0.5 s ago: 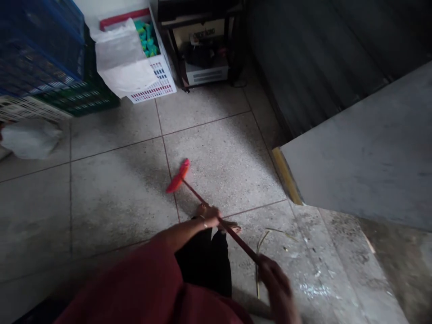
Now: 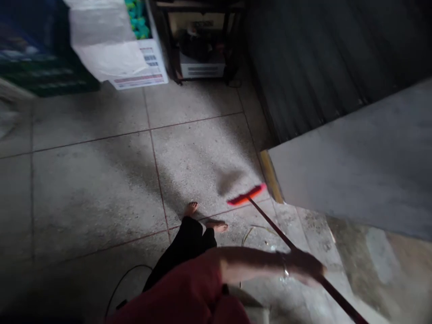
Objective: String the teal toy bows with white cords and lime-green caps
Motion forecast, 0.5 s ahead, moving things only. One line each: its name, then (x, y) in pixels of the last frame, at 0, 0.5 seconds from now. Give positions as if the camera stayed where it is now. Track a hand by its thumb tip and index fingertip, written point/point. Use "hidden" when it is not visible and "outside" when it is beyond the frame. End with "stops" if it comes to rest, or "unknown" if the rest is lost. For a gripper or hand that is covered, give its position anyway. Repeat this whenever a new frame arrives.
red broom: (283, 238) (260, 231)
left hand: (322, 284)/(319, 284) (254, 248)/(250, 243)

